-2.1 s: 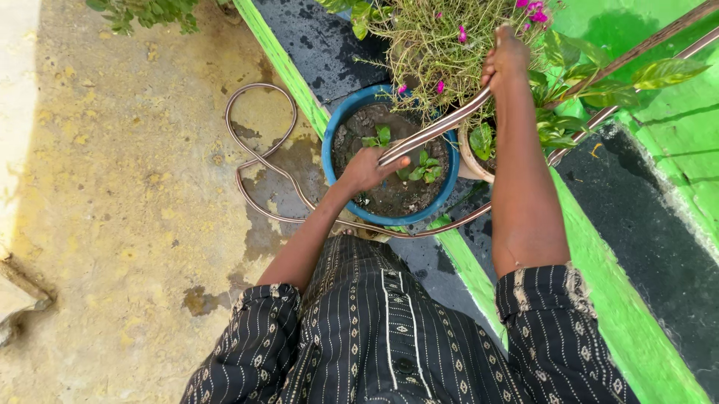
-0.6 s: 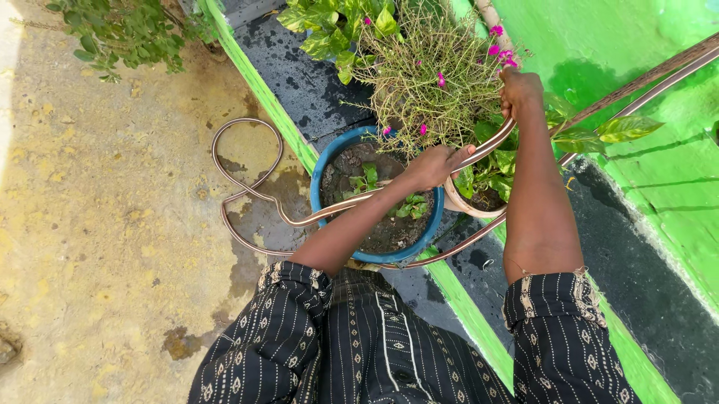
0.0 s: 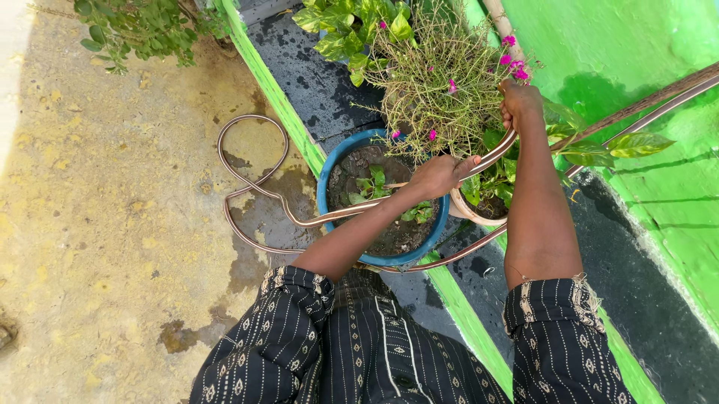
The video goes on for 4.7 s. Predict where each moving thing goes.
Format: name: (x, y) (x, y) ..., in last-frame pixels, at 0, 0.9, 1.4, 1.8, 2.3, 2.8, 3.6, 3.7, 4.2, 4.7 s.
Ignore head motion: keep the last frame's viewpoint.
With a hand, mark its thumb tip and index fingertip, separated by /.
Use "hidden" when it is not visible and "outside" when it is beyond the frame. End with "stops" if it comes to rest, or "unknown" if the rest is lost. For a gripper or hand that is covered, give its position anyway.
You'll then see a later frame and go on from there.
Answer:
brown striped garden hose: (490, 158) (481, 149) (478, 154) (481, 157) (480, 159) (479, 158) (481, 183) (482, 189) (480, 219) (473, 240)
left hand: (479, 159)/(454, 188) (467, 153)/(440, 181) (465, 158)/(437, 186) (467, 161)/(440, 188) (465, 164)/(439, 190) (464, 165)/(436, 191) (468, 188)/(437, 210) (468, 193)/(436, 214) (469, 220)/(435, 238) (467, 240)/(433, 256)
right hand: (504, 81)/(503, 100) (501, 67)/(497, 86) (500, 75)/(495, 92) (505, 78)/(500, 97) (505, 81)/(500, 100) (507, 78)/(498, 98) (507, 111)/(502, 131) (509, 119)/(503, 138) (521, 160)/(510, 168) (513, 189)/(504, 196)

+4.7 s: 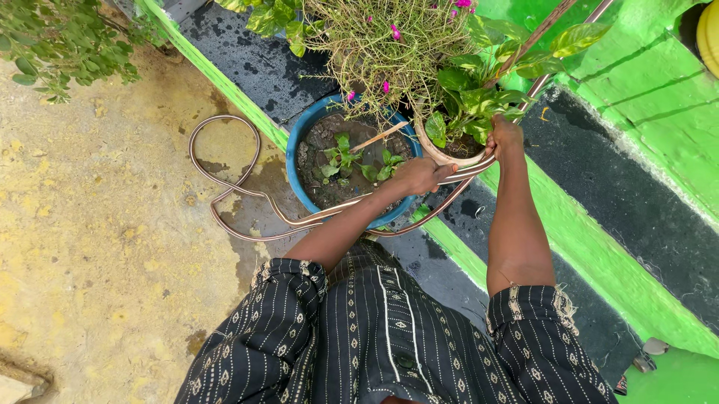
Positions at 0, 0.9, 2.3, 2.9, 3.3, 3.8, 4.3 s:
brown striped garden hose: (467, 172) (466, 175) (468, 174) (468, 176) (468, 177) (468, 165) (466, 151)
left hand: (457, 166)/(429, 193) (455, 173)/(429, 200) (454, 172)/(429, 200) (455, 173)/(429, 200) (455, 174)/(429, 200) (457, 160)/(432, 186) (448, 151)/(424, 182)
right hand: (497, 115)/(490, 125) (497, 117)/(489, 128) (498, 115)/(489, 124) (500, 117)/(491, 128) (503, 119)/(492, 130) (511, 107)/(500, 117) (496, 71)/(487, 91)

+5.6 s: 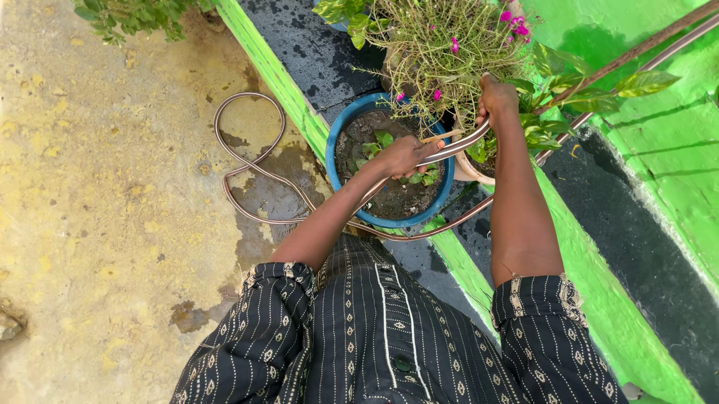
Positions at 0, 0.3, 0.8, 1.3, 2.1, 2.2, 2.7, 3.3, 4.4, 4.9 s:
brown striped garden hose: (456, 147) (455, 141) (451, 128) (475, 101) (455, 118) (453, 116) (450, 123) (448, 121) (452, 130) (467, 186)
left hand: (442, 145)/(416, 173) (440, 140)/(413, 171) (432, 130)/(419, 163) (438, 113)/(407, 139) (440, 134)/(406, 150) (439, 134)/(404, 151) (435, 137)/(403, 155) (436, 134)/(402, 157) (438, 144)/(402, 161) (456, 200)/(419, 202)
right hand: (485, 76)/(478, 92) (483, 72)/(476, 86) (491, 30)/(486, 52) (529, 18)/(516, 35) (499, 73)/(486, 71) (496, 76)/(483, 74) (480, 94)/(474, 92) (473, 82)/(469, 82) (485, 95)/(482, 94) (506, 156)/(501, 155)

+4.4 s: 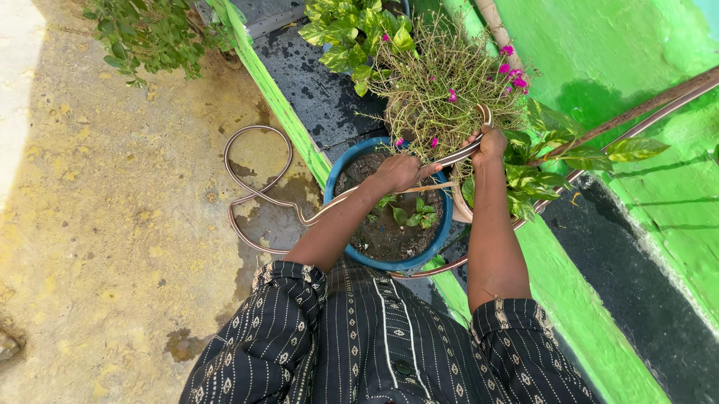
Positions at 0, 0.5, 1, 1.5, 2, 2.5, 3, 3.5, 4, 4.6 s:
brown striped garden hose: (454, 157) (468, 211) (469, 228) (465, 256) (463, 257) (456, 257) (439, 247) (432, 254) (436, 248) (453, 221)
left hand: (440, 169)/(406, 185) (456, 223)/(421, 225) (456, 244)/(418, 243) (456, 272)/(418, 265) (452, 273)/(416, 266) (447, 275)/(410, 267) (431, 266)/(395, 258) (419, 265)/(379, 262) (421, 261)/(382, 260) (432, 241)/(401, 241)
right hand: (485, 126)/(483, 125) (505, 184)/(501, 183) (515, 208)/(509, 206) (504, 230)/(501, 229) (499, 236)/(495, 236) (482, 233)/(477, 232) (457, 223)/(450, 221) (454, 224)/(447, 224) (469, 198)/(466, 197) (497, 158)/(497, 155)

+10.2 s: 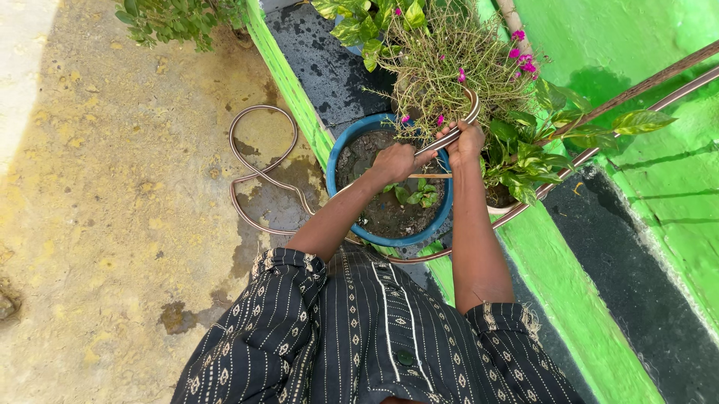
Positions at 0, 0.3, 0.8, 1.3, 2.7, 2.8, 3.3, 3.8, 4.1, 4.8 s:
brown striped garden hose: (443, 141) (443, 142) (443, 142) (443, 143) (445, 135) (444, 127) (427, 135) (424, 137) (418, 136) (415, 118)
left hand: (436, 155)/(407, 171) (434, 154)/(407, 170) (435, 154)/(407, 172) (435, 156)/(408, 169) (435, 144)/(414, 165) (435, 125)/(419, 154) (458, 86)/(444, 104) (454, 89)/(440, 109) (458, 83)/(442, 103) (471, 53)/(457, 67)
right hand: (462, 121)/(462, 120) (461, 121)/(462, 118) (461, 121)/(463, 117) (461, 123)/(464, 120) (456, 117)/(462, 107) (448, 114)/(454, 106) (448, 97)/(447, 90) (446, 98)/(446, 92) (448, 91)/(446, 83) (464, 66)/(461, 52)

